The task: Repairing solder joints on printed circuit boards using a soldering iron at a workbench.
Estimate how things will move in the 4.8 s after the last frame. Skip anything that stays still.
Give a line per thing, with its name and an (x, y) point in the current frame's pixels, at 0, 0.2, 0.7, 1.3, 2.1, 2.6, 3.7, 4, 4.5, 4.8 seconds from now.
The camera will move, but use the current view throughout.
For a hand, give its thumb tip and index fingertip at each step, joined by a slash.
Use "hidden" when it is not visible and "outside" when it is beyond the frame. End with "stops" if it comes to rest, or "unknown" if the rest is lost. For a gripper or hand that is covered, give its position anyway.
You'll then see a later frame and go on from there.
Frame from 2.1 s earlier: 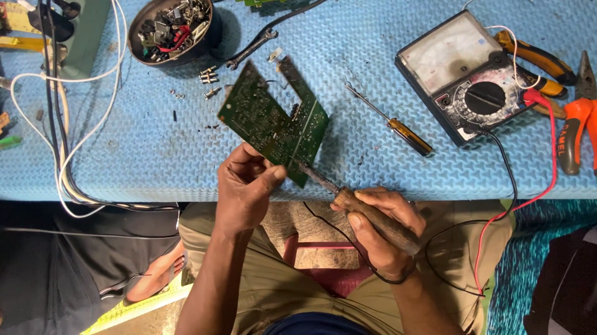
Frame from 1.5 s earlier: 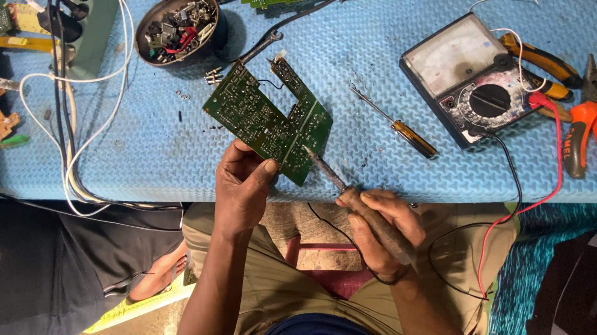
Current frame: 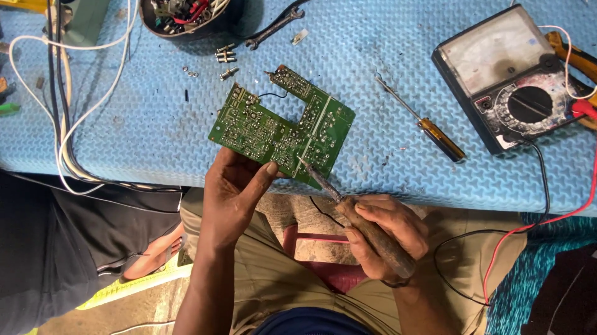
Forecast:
green notched circuit board: (285, 131) (285, 131) (284, 132) (287, 132) (295, 129) (296, 128) (289, 127) stops
wooden-handled soldering iron: (354, 215) (351, 216) (346, 214) (350, 213) (356, 208) (357, 209) (361, 204) (363, 204) (353, 205) (351, 205)
left hand: (274, 167)/(261, 166) (272, 170)/(260, 157) (271, 169)/(259, 160) (272, 170)/(259, 159) (275, 160)/(267, 153) (277, 160)/(257, 160) (276, 163)/(261, 157) (276, 162)/(262, 156) (278, 160)/(253, 161) (276, 157)/(252, 158)
right hand: (351, 232)/(362, 211) (348, 232)/(356, 210) (342, 230)/(350, 209) (350, 230)/(359, 209) (364, 229)/(369, 204) (365, 230)/(371, 205) (368, 223)/(376, 199) (371, 222)/(378, 199) (357, 226)/(370, 205) (353, 228)/(366, 206)

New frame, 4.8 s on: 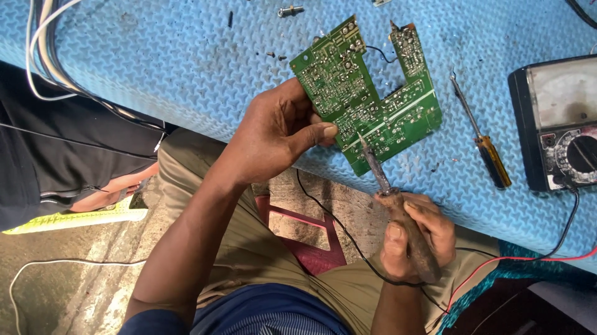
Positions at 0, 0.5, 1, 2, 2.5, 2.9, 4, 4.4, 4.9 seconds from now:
green notched circuit board: (366, 98) (366, 98) (363, 101) (362, 103) (358, 103) (354, 102) (365, 95) (368, 98) (369, 99)
wooden-handled soldering iron: (395, 204) (387, 204) (352, 212) (347, 216) (350, 216) (349, 216) (389, 217) (385, 212) (388, 207)
left hand: (333, 130)/(307, 124) (332, 133)/(312, 123) (334, 139)/(332, 116) (337, 145)/(328, 132) (337, 156)/(329, 122) (335, 155)/(326, 120) (336, 133)/(319, 106) (334, 130)/(333, 74) (333, 129)/(333, 73)
right hand: (394, 229)/(411, 209) (383, 232)/(401, 210) (339, 230)/(354, 226) (333, 228)/(349, 230) (333, 227)/(350, 230) (333, 228)/(350, 229) (381, 241)/(403, 226) (382, 238)/(396, 218) (386, 229)/(403, 210)

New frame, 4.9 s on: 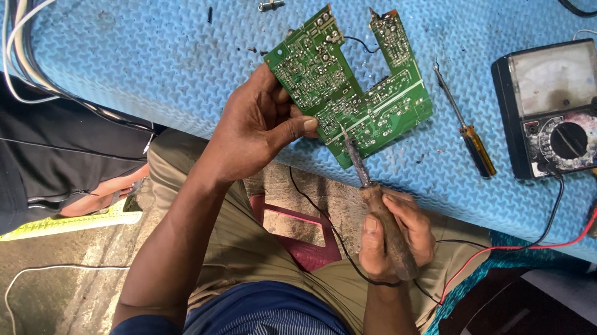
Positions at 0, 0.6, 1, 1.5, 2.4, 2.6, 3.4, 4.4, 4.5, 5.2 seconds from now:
green notched circuit board: (349, 90) (349, 91) (346, 91) (347, 92) (347, 93) (349, 93) (388, 78) stops
wooden-handled soldering iron: (374, 199) (374, 198) (375, 195) (372, 197) (360, 202) (373, 207) (386, 195) (390, 180) stops
left hand: (315, 122)/(313, 65) (315, 122)/(312, 69) (315, 122)/(313, 69) (315, 120)/(312, 64) (318, 121)/(313, 63) (320, 121)/(319, 70) (354, 70)/(356, 62) (356, 68)/(369, 52) (355, 70)/(369, 44) (356, 68)/(371, 43)
right hand: (372, 221)/(389, 202) (375, 221)/(391, 201) (380, 218)/(394, 198) (373, 219)/(387, 200) (354, 223)/(372, 207) (366, 232)/(389, 216) (374, 216)/(398, 204) (386, 201)/(401, 187) stops

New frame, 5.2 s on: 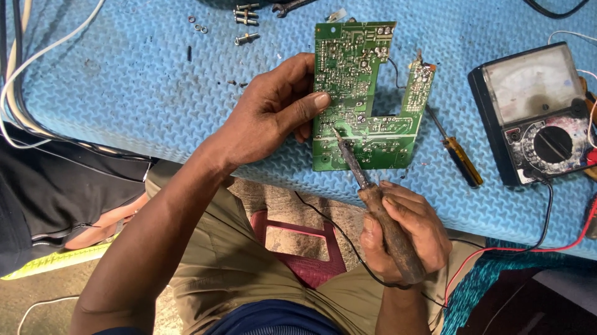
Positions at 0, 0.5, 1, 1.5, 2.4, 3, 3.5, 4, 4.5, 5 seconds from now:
green notched circuit board: (362, 102) (362, 103) (360, 104) (355, 104) (352, 104) (351, 105) (346, 102) stops
wooden-handled soldering iron: (375, 202) (375, 203) (376, 202) (376, 204) (376, 202) (376, 203) (349, 206) (344, 204) (352, 208) (359, 206)
left hand: (325, 98)/(339, 71) (325, 99)/(336, 80) (320, 98)/(321, 99) (311, 93)/(332, 86) (311, 93)/(327, 92) (311, 94)/(329, 87) (313, 91)/(300, 102) (316, 91)/(293, 102) (314, 89)/(295, 101) (311, 92)/(294, 105)
right hand: (372, 221)/(386, 204) (374, 226)/(389, 207) (372, 230)/(389, 207) (372, 234)/(392, 206) (374, 230)/(394, 208) (373, 228)/(393, 210) (341, 227)/(361, 221) (332, 218)/(350, 217) (343, 229)/(365, 219) (352, 228)/(373, 216)

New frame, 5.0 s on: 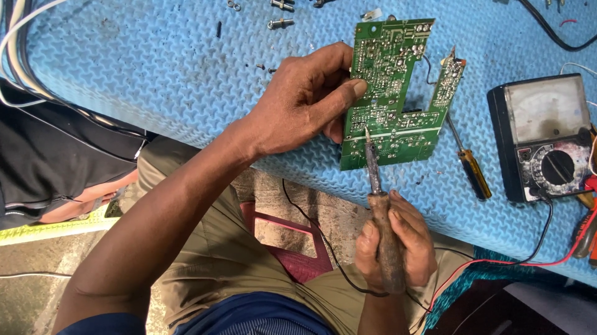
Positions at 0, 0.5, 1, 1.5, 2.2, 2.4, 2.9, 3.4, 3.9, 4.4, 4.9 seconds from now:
green notched circuit board: (394, 100) (393, 101) (396, 102) (397, 104) (400, 106) (400, 106) (400, 107) (400, 107) (407, 108) (417, 111) (416, 111)
wooden-handled soldering iron: (381, 207) (387, 207) (396, 206) (400, 207) (404, 207) (403, 207) (408, 209) (406, 206) (403, 208) (411, 210) (412, 210)
left hand: (362, 88)/(340, 99) (363, 87)/(346, 98) (363, 92)/(346, 100) (364, 93)/(354, 100) (362, 98)/(359, 101) (363, 97)/(357, 100) (363, 98)/(346, 102) (365, 97)/(345, 101) (366, 102)/(364, 104) (376, 98)/(369, 101) (374, 99)/(376, 97)
right hand: (372, 228)/(394, 219) (378, 230)/(399, 215) (391, 234)/(412, 212) (395, 229)/(416, 213) (398, 233)/(422, 213) (398, 231)/(420, 213) (404, 230)/(425, 216) (399, 229)/(420, 212) (400, 229)/(413, 208) (404, 230)/(422, 213) (406, 227)/(424, 212)

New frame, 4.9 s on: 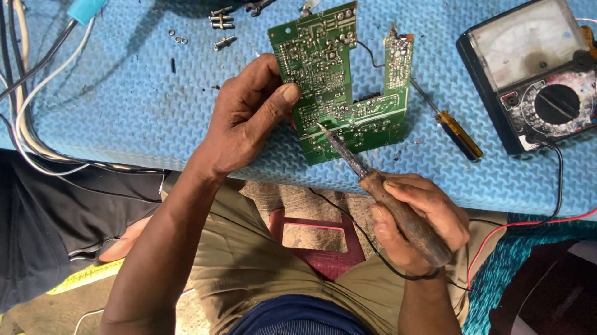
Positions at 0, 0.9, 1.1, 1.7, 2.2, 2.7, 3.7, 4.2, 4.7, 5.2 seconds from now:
right hand: (376, 208)/(393, 189) (374, 207)/(388, 194) (374, 208)/(389, 194) (374, 215)/(388, 195) (373, 213)/(388, 194) (374, 215)/(389, 194) (368, 215)/(384, 197) (369, 216)/(386, 198) (368, 215)/(385, 199) (369, 220)/(388, 198)

